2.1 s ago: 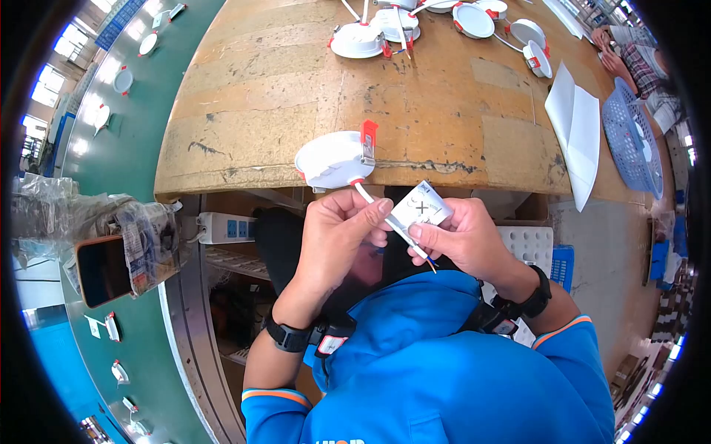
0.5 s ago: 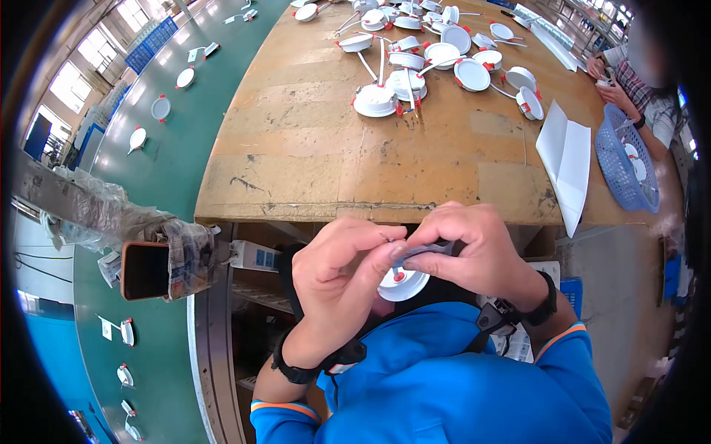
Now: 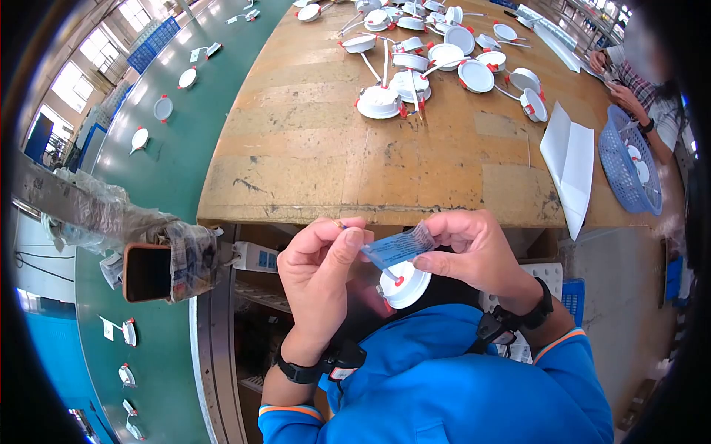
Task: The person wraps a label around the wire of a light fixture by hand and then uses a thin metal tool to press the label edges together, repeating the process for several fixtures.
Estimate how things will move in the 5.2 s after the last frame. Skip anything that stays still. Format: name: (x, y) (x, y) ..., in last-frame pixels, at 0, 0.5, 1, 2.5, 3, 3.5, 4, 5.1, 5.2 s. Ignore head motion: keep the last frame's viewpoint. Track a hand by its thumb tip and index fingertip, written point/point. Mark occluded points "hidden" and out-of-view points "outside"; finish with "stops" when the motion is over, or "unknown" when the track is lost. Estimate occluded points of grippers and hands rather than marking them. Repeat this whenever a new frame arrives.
white round light fixture with red clips and wire: (403, 284) (376, 234) (334, 144) (326, 168) (325, 170) (326, 168) (321, 159) stops
silver printed label: (398, 246) (393, 192) (351, 163) (334, 216) (336, 216) (328, 222) (322, 215) stops
left hand: (353, 235)/(353, 229) (356, 178)/(358, 167) (388, 209)/(385, 202) (373, 263)/(372, 245) (373, 261)/(373, 247) (338, 248)/(328, 240) (330, 240)/(321, 230) stops
right hand: (419, 262)/(407, 237) (462, 204)/(456, 179) (452, 212)/(444, 208) (355, 235)/(348, 225) (358, 232)/(356, 225) (344, 242)/(342, 234) (338, 235)/(338, 229) stops

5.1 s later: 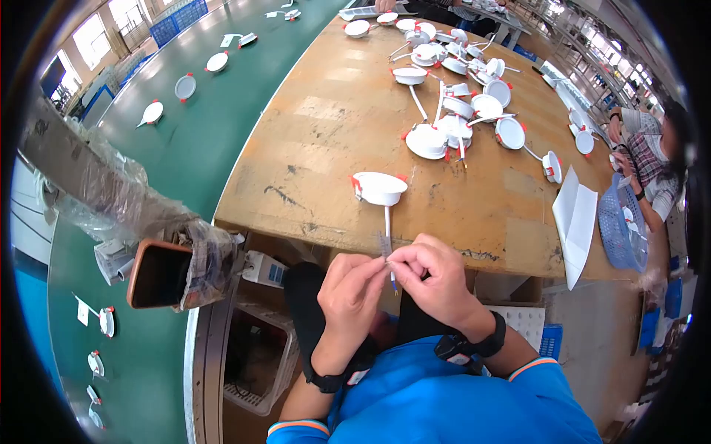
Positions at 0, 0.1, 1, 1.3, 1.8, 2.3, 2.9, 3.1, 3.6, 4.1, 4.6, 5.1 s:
silver printed label: (384, 245) (384, 246) (384, 249) (387, 248) (384, 248) (384, 250) (399, 246) (398, 245) (397, 247) (396, 249) (417, 252) (410, 243)
left hand: (383, 269)/(381, 260) (385, 270)/(382, 260) (384, 266)/(381, 266) (388, 272)/(381, 258) (379, 269)/(380, 259) (384, 262)/(382, 263) (402, 262)/(401, 263) (403, 261)/(401, 261) (396, 269)/(394, 261) (379, 257)/(380, 262) (407, 262)/(411, 260) (383, 251)/(387, 253)
right hand: (395, 265)/(399, 262) (395, 264)/(399, 261) (397, 263)/(401, 259) (398, 264)/(404, 260) (396, 266)/(400, 263) (400, 257)/(404, 254) (414, 262)/(419, 256) (415, 259)/(420, 255) (404, 265)/(410, 263) (413, 252)/(417, 251) (430, 255)/(432, 242) (433, 232)/(433, 238)

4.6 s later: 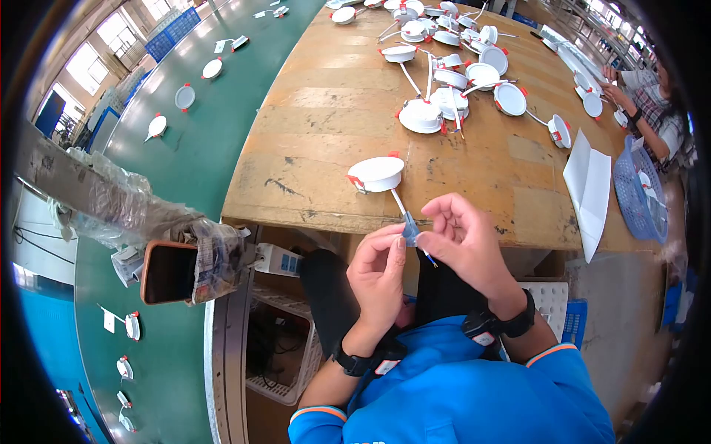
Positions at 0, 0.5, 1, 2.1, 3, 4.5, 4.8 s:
white round light fixture with red clips and wire: (375, 174) (376, 171) (382, 163) (468, 195) (440, 202) (429, 360) (426, 360)
silver printed label: (410, 230) (402, 221) (402, 217) (495, 182) (440, 138) (417, 311) (425, 307)
left hand: (400, 240)/(405, 238) (376, 231)/(381, 233) (357, 231)/(364, 236) (436, 185)/(447, 181) (371, 160)/(392, 165) (430, 323)/(433, 311) (425, 318)/(430, 312)
right hand: (422, 231)/(425, 218) (424, 208)/(425, 213) (446, 197)/(450, 206) (549, 175)/(533, 172) (447, 173)/(446, 176) (441, 299)/(436, 289) (440, 293)/(440, 289)

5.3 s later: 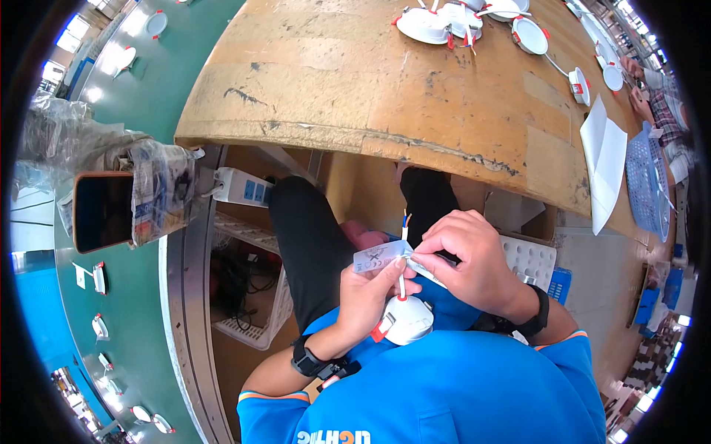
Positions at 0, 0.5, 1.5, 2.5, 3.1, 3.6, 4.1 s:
white round light fixture with red clips and wire: (405, 320) (407, 316) (415, 321) (418, 318) stops
silver printed label: (396, 259) (381, 252) (382, 293) (425, 261) stops
left hand: (400, 260)/(408, 258) (399, 256)/(407, 259) (422, 276)/(428, 262) (428, 288)/(430, 264) (420, 271)/(429, 258) (419, 264)/(429, 258) (415, 264)/(426, 259)
right hand: (423, 260)/(430, 255) (412, 272)/(419, 267) (420, 282)/(421, 276) (446, 253)/(447, 248) (447, 248)/(447, 245) stops

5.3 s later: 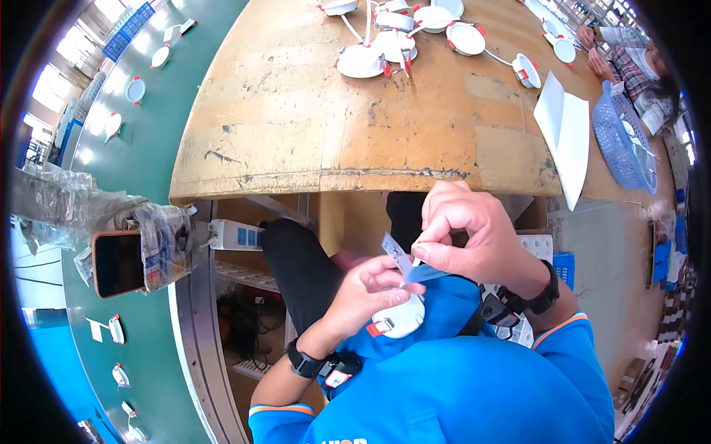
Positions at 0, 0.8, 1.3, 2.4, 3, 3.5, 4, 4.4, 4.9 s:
white round light fixture with red clips and wire: (399, 315) (388, 295) (383, 301) (384, 315) (388, 322) (390, 324) stops
silver printed label: (404, 262) (385, 244) (373, 240) (365, 259) (370, 267) (370, 269) (370, 272) stops
left hand: (409, 294)/(414, 273) (376, 270)/(371, 252) (369, 272)/(367, 254) (363, 287)/(376, 272) (364, 291)/(380, 278) (364, 297)/(381, 278) (365, 299)/(382, 278) stops
right hand: (419, 252)/(432, 253) (414, 233)/(412, 203) (393, 277)/(400, 262) (398, 276)/(394, 275) (401, 280)/(400, 287) stops

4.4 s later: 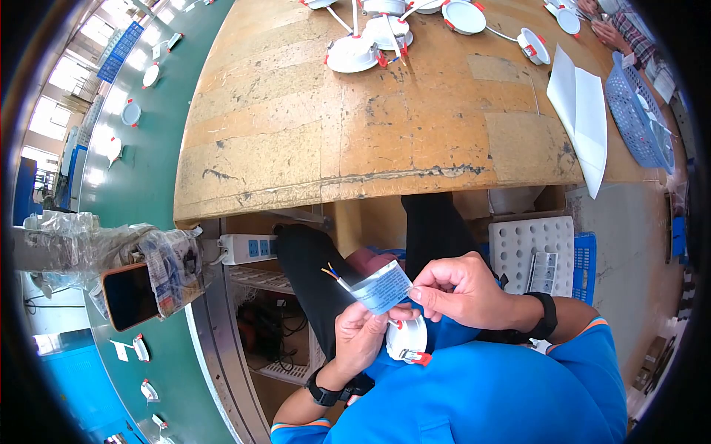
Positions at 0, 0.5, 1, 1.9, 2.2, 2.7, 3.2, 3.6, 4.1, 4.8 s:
white round light fixture with red clips and wire: (407, 339) (406, 340) (407, 342) (405, 336) (406, 332) (397, 320) (363, 283) (373, 291) (341, 281) (324, 191)
silver printed label: (381, 289) (380, 291) (382, 294) (386, 301) (390, 296) (384, 279) (396, 256) (400, 251) (403, 232) (398, 124)
left hand: (379, 315)/(396, 291) (380, 317)/(396, 295) (382, 321)/(399, 302) (383, 314)/(401, 306) (389, 314)/(406, 303) (379, 305)/(392, 295) (400, 283)/(397, 270) (401, 285)/(383, 266) (391, 270)/(385, 260) (347, 138)/(353, 128)
right hand: (416, 291)/(418, 301) (414, 293)/(415, 302) (414, 296)/(414, 301) (415, 306)/(406, 282) (405, 297)/(403, 287) (442, 232)/(437, 232) (423, 291)/(420, 269) (428, 283)/(436, 270) (433, 258)/(444, 253) (491, 78)/(466, 90)

